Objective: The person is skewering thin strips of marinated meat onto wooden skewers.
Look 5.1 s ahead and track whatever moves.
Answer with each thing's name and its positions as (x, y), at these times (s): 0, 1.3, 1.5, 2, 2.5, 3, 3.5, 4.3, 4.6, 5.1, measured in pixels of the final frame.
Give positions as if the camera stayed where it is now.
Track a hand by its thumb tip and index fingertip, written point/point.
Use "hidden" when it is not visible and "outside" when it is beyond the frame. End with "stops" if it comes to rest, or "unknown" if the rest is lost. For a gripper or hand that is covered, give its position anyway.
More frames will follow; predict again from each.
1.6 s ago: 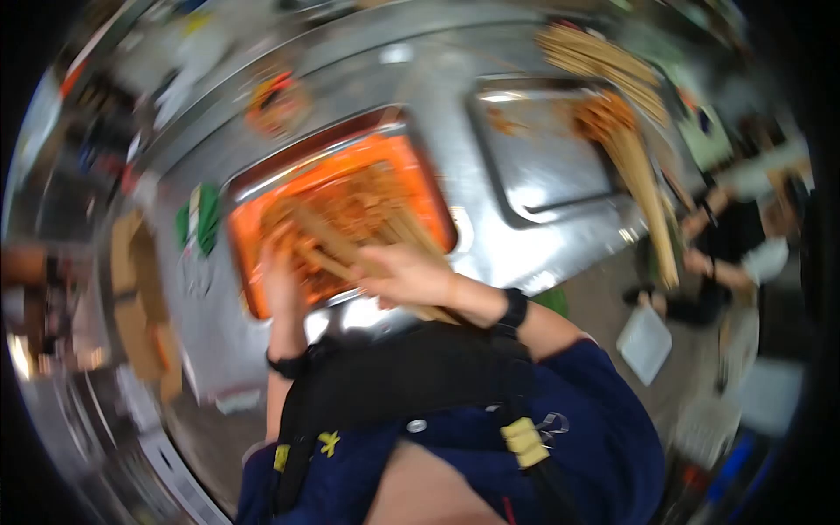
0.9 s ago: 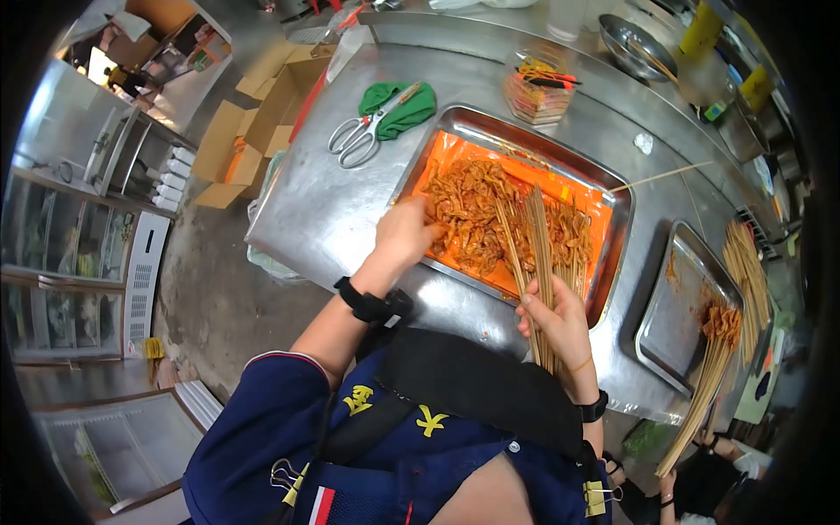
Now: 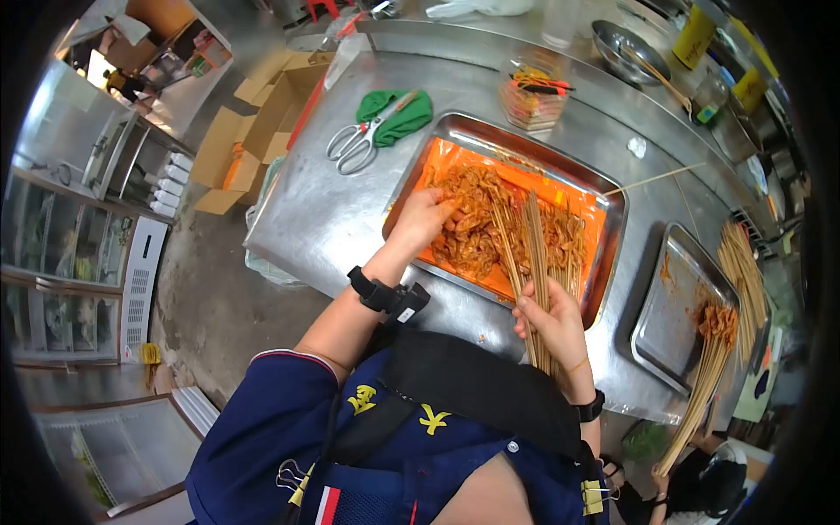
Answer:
marinated meat strip: (453, 202) (467, 200) (469, 200) (477, 201) (473, 198) (476, 189) (481, 204) (490, 212) (485, 210) (495, 210)
left hand: (457, 204)/(460, 208) (468, 218)/(463, 202) (470, 218)/(467, 202) (481, 202)/(482, 204) (467, 184)/(479, 187) (485, 193)/(489, 183) (486, 212)/(486, 196) (487, 211)/(494, 205) (481, 198)/(489, 195) (492, 213)/(497, 204)

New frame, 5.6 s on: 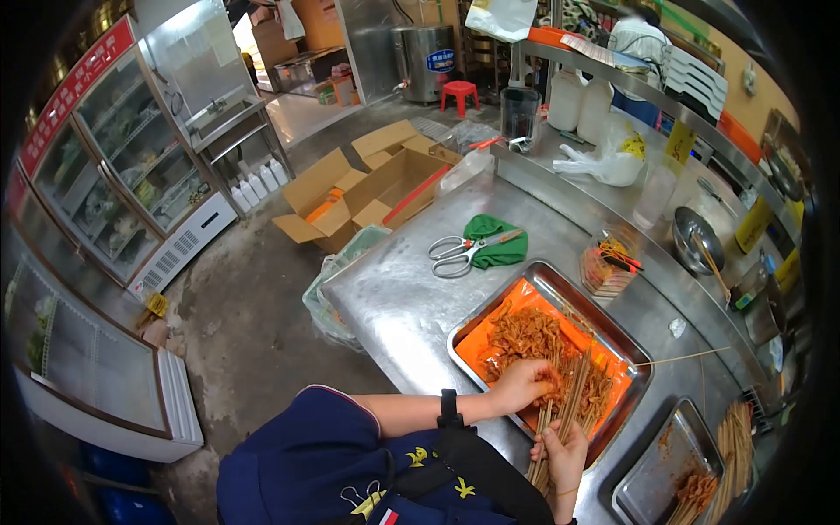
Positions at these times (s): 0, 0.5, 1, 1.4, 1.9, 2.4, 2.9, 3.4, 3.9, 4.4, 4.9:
marinated meat strip: hidden hidden hidden hidden hidden hidden (530, 314) (528, 333) (526, 346) (543, 339) (545, 361)
left hand: (550, 387)/(557, 384) (552, 368)/(557, 363) (551, 355)/(551, 357) (554, 372)/(555, 375) (544, 372)/(546, 374) (547, 378)/(548, 379) (527, 319)/(527, 309) (530, 340)/(536, 337) (522, 353)/(530, 344) (546, 338)/(555, 336) (548, 365)/(555, 358)

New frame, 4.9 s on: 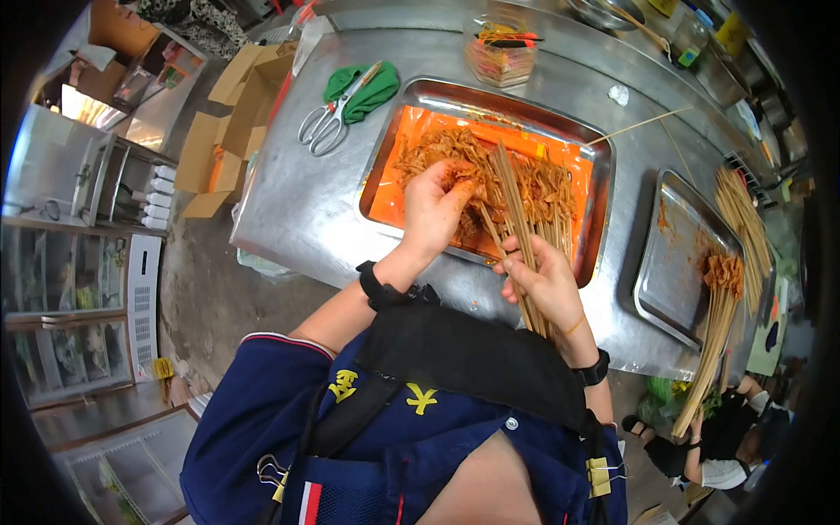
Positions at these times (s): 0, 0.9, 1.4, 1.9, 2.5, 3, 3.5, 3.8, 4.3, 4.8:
marinated meat strip: (465, 180) (461, 182) (494, 214) (482, 202) (489, 206) hidden hidden hidden hidden hidden
single wooden skewer: (503, 255) (501, 254) (515, 270) (512, 267) (510, 274) hidden hidden hidden hidden hidden
left hand: (470, 182)/(475, 171) (456, 167)/(466, 161) (496, 212)/(502, 207) (488, 198)/(490, 186) (491, 189)/(485, 176) (476, 173)/(482, 177) (465, 178)/(474, 180) (418, 156)/(409, 151) (432, 159)/(425, 154) (422, 193)/(418, 180)
right hand: (509, 260)/(505, 248) (507, 260)/(504, 247) (514, 255)/(519, 252) (513, 256)/(514, 251) (520, 255)/(525, 251) (505, 251)/(496, 254) (503, 259)/(502, 247) stops

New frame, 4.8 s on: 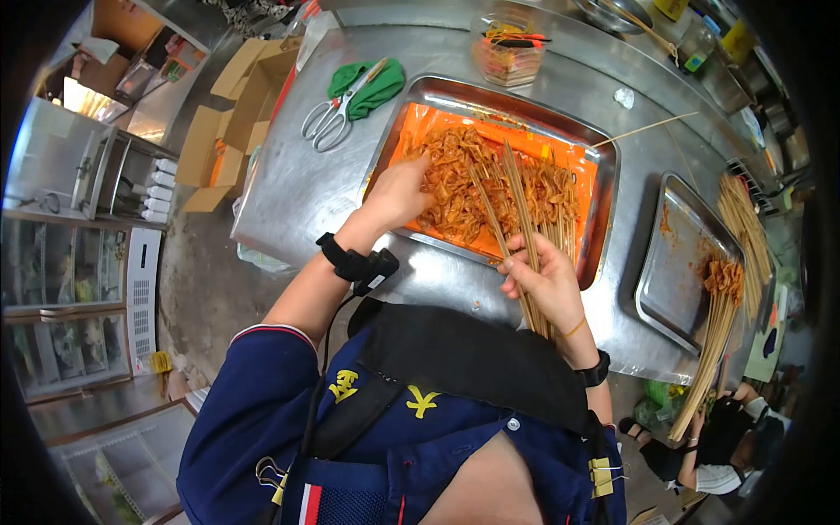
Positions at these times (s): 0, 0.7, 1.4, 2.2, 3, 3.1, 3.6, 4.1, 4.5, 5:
bundle of bare wooden skewers: (528, 234) (526, 235) (524, 235) (523, 234) (525, 233) (524, 233) (528, 232) (527, 233) (537, 228) (545, 225)
marinated meat strip: hidden (428, 195) (448, 154) (447, 161) (462, 173) (460, 173) (466, 176) (473, 182) (504, 205) (505, 198)
single wooden skewer: (503, 245) (502, 247) (501, 249) (498, 250) (504, 252) (503, 252) (505, 253) (506, 254) (518, 268) (521, 271)
left hand: (426, 192)/(423, 179) (426, 206)/(419, 197) (450, 150)/(462, 153) (452, 157)/(464, 155) (452, 153)/(460, 147) (446, 152)/(459, 148) (451, 157)/(467, 152) (466, 167)/(475, 156) (497, 203)/(507, 192) (498, 182)/(489, 169)

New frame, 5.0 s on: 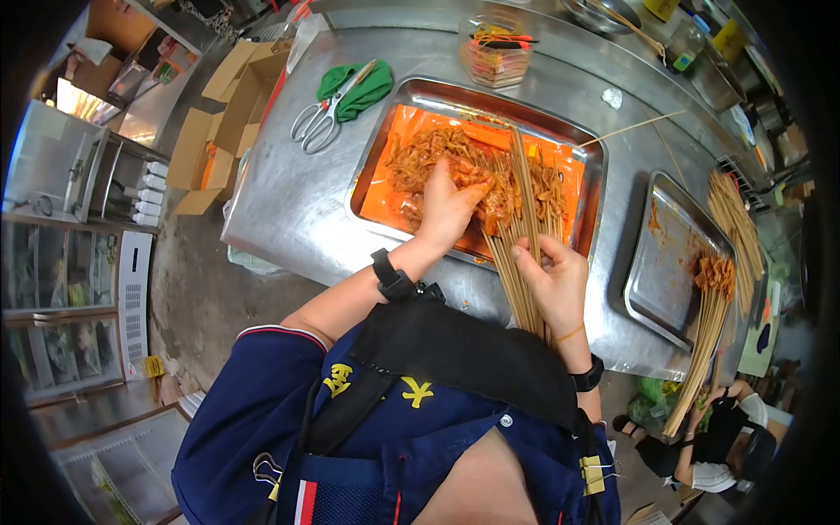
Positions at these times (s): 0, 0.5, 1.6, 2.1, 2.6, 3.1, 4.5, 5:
bundle of bare wooden skewers: (532, 223) (498, 238) (514, 230) (509, 229) (499, 233) (500, 232) (510, 232) (517, 231)
marinated meat strip: hidden hidden (394, 162) (406, 154) (436, 154) (451, 173) (453, 173) (477, 195)
single wooden skewer: hidden hidden (491, 238) (489, 240) (484, 245) (490, 249) (494, 254) (504, 263)
left hand: (484, 181)/(475, 169) (466, 178)/(473, 178) (389, 169)/(390, 157) (414, 163)/(413, 154) (436, 146)/(440, 140) (460, 173)/(464, 164) (455, 171)/(459, 159) (478, 192)/(483, 184)
right hand: (520, 252)/(525, 236) (492, 258)/(483, 256) (500, 254)/(501, 248) (497, 258)/(498, 249) (493, 265)/(487, 246) (494, 262)/(490, 243) (495, 260)/(496, 247) (502, 257)/(511, 255)

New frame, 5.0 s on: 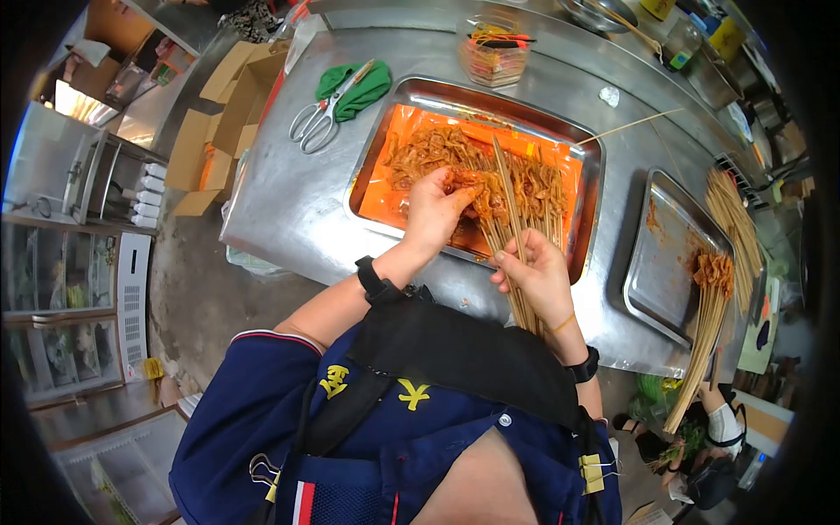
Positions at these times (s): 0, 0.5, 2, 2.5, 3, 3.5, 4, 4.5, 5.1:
bundle of bare wooden skewers: (516, 228) (505, 226) (501, 233) (506, 241) (508, 245) (490, 238) (489, 238) (497, 237) (497, 237)
marinated meat strip: hidden hidden hidden hidden hidden (393, 166) (401, 162) (423, 154) (423, 152)
left hand: (477, 189)/(482, 181) (478, 183)/(469, 167) (444, 166)/(451, 161) (437, 161)/(450, 154) (432, 158)/(447, 150) (389, 171)/(392, 162) (409, 169)/(405, 166) (429, 153)/(431, 148) (422, 145)/(428, 144)
right hand: (501, 254)/(510, 252) (504, 255)/(492, 250) (494, 259)/(491, 252) (498, 259)/(488, 239) (501, 259)/(491, 239) (498, 254)/(493, 233) (497, 254)/(491, 234) (492, 261)/(484, 236) (491, 262)/(483, 239)

